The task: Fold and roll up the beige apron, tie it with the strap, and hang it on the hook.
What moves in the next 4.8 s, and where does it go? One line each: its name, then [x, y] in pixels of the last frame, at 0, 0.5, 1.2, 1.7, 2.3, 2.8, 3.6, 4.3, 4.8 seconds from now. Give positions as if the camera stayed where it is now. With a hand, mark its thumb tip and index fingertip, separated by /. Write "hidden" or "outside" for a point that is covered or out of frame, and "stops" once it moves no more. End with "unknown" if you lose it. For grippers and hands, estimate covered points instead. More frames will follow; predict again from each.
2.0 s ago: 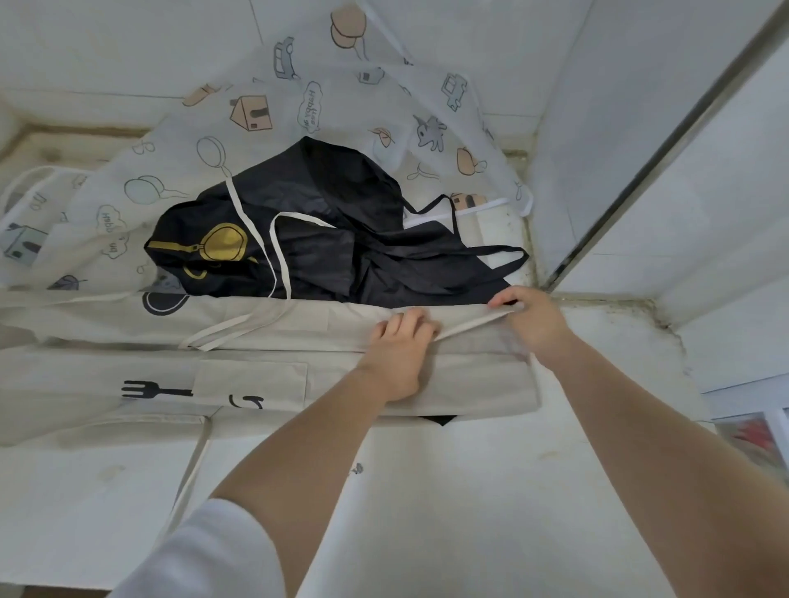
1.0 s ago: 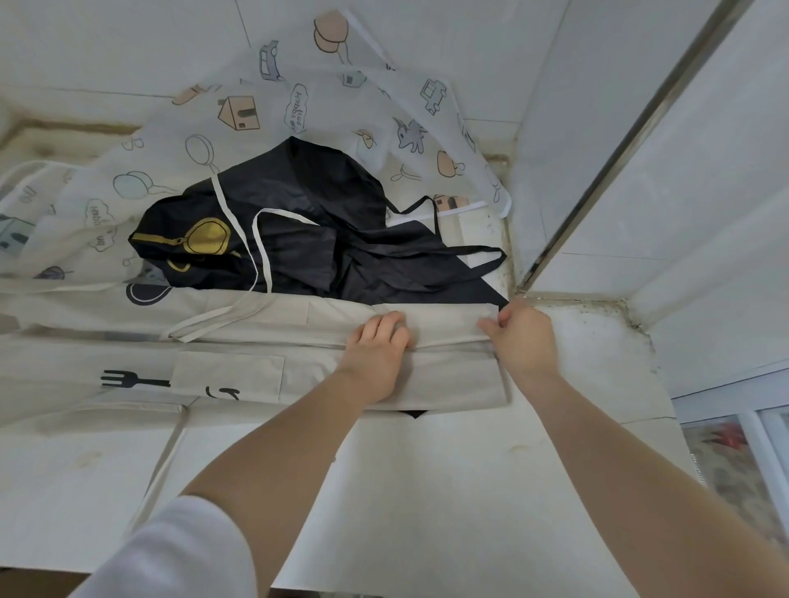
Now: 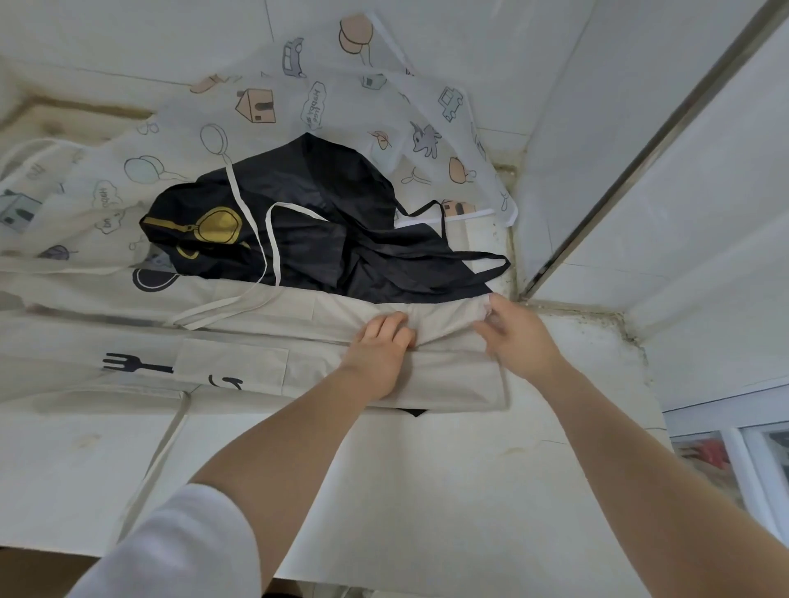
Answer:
beige apron with black utensil print: [249, 343] [250, 342] [248, 343] [250, 341] [278, 341] [248, 345] [245, 338] [246, 334] [256, 331]
left hand: [389, 354]/[412, 330] [388, 353]/[412, 330] [377, 358]/[409, 336] [382, 355]/[421, 320] [292, 379]/[299, 322] [190, 347]/[197, 320] [202, 316]/[199, 322] [185, 315]/[177, 312] [107, 335]/[115, 331]
right hand: [476, 325]/[482, 326] [481, 307]/[489, 308] [495, 318]/[490, 308] [519, 313]/[512, 315] [436, 345]/[446, 315] [272, 387]/[278, 343] [254, 301]/[258, 324] [213, 316]/[235, 302] [236, 303]/[245, 296]

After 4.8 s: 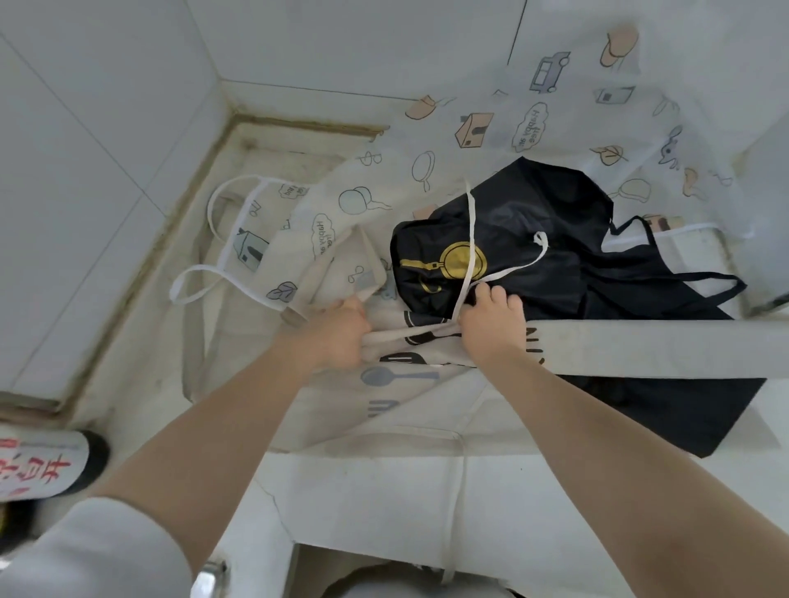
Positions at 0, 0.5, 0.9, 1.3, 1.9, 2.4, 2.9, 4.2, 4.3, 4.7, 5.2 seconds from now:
beige apron with black utensil print: [499, 346] [503, 349] [498, 354] [484, 356] [465, 352] [463, 354] [483, 356] [466, 353] [467, 355] [456, 354] [471, 349]
left hand: [358, 349]/[357, 344] [337, 293]/[343, 283] [466, 340]/[450, 329] [446, 320]/[441, 319] [540, 347]/[518, 353] [522, 348]/[510, 336] [636, 364]/[597, 346] [603, 370]/[598, 362] [602, 348]/[598, 352] [623, 391]/[600, 359] [608, 382]/[610, 376]
right hand: [471, 318]/[467, 309] [483, 334]/[478, 327] [475, 328]/[472, 338] [516, 336]/[519, 332] [537, 334]/[542, 329] [640, 351]/[682, 359] [672, 348]/[725, 360] [634, 335]/[627, 327] [628, 358]/[618, 334] [631, 353]/[616, 335] [655, 366]/[618, 348]

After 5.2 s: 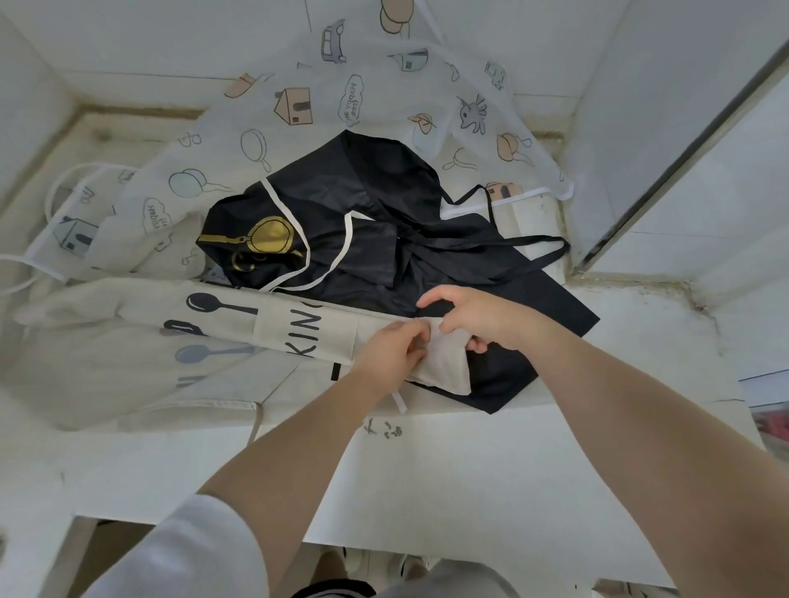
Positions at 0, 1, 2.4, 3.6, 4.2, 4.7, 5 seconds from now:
beige apron with black utensil print: [265, 321] [243, 331] [219, 330] [239, 325] [239, 318] [240, 323] [234, 322]
left hand: [420, 347]/[423, 341] [354, 357]/[330, 349] [246, 353]/[254, 344] [278, 356]/[244, 274] [286, 345]/[266, 306] [264, 349]/[261, 343] [275, 343]/[263, 362]
right hand: [450, 327]/[419, 313] [365, 324]/[386, 301] [285, 332]/[282, 310] [262, 301]/[260, 303] [268, 345]/[273, 329] [288, 337]/[290, 313] [296, 335]/[276, 338]

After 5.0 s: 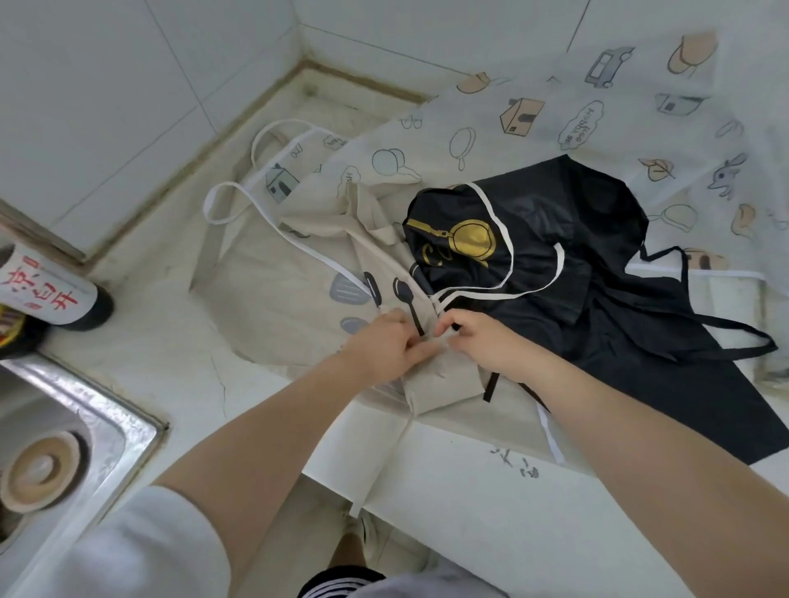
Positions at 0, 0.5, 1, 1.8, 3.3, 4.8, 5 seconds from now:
beige apron with black utensil print: [401, 306] [391, 282] [390, 282] [381, 273] [383, 261] [385, 265] [377, 256]
left hand: [436, 339]/[410, 351] [418, 311]/[409, 310] [410, 314]/[421, 293] [402, 297]/[404, 293] [357, 218]/[338, 256] [381, 220]/[392, 213] [328, 124]/[339, 124]
right hand: [453, 339]/[436, 334] [451, 320]/[441, 336] [448, 293]/[447, 288] [407, 274]/[407, 264] [398, 289]/[402, 239] [399, 286]/[393, 219] [399, 288]/[394, 227]

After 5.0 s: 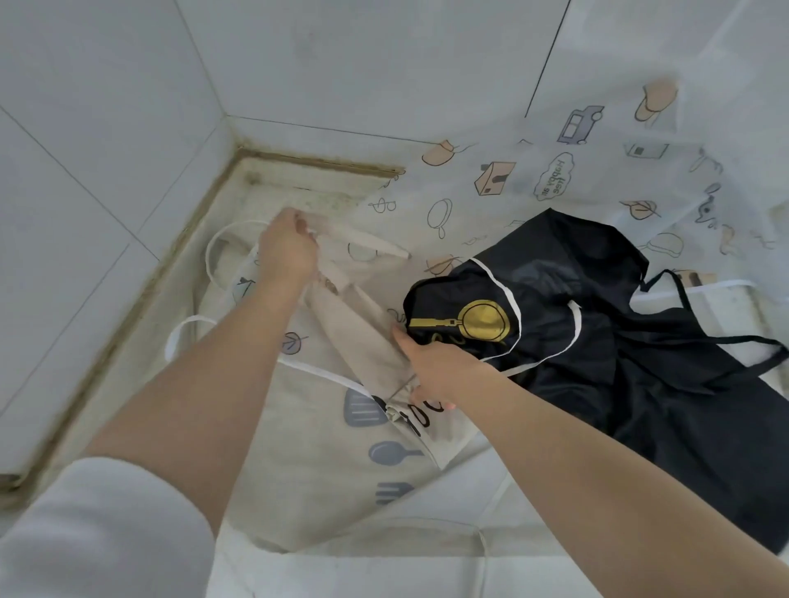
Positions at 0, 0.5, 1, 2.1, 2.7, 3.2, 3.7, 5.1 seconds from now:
beige apron with black utensil print: [385, 358] [376, 353] [392, 356] [476, 422] [507, 366] [532, 300] [539, 326] [679, 302]
left hand: [295, 227]/[306, 221] [314, 305]/[292, 300] [392, 330]/[382, 328] [457, 440]/[454, 377] [442, 372]/[481, 310] [493, 322]/[532, 288] [597, 309]/[560, 307] [671, 293]/[648, 263]
right hand: [419, 389]/[394, 319] [426, 393]/[402, 314] [409, 389]/[409, 317] [509, 461]/[511, 474] [578, 411]/[580, 409] [564, 318]/[545, 311] [564, 286]/[548, 293] [746, 275]/[701, 308]

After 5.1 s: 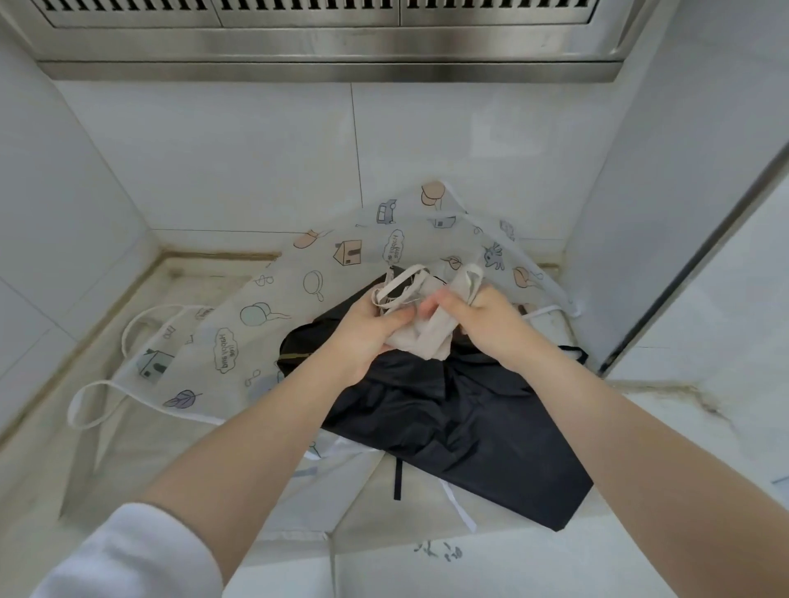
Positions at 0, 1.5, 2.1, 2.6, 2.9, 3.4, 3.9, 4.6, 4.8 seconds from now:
beige apron with black utensil print: [419, 316] [428, 341] [403, 307] [407, 334] [409, 336] [407, 329] [407, 330] [389, 342] [388, 352]
left hand: [416, 311]/[413, 295] [422, 316]/[446, 337] [391, 300]/[365, 274] [399, 331]/[377, 295] [391, 325]/[389, 323] [402, 324]/[418, 314] [409, 323]/[414, 318] [378, 350]/[385, 316] [376, 357]/[381, 317]
right hand: [433, 291]/[422, 316] [422, 310]/[444, 332] [427, 371]/[434, 356] [404, 342]/[424, 335] [418, 308]/[410, 308] [425, 323]/[409, 292] [415, 321]/[431, 287] [451, 303]/[453, 299] [480, 297]/[478, 291]

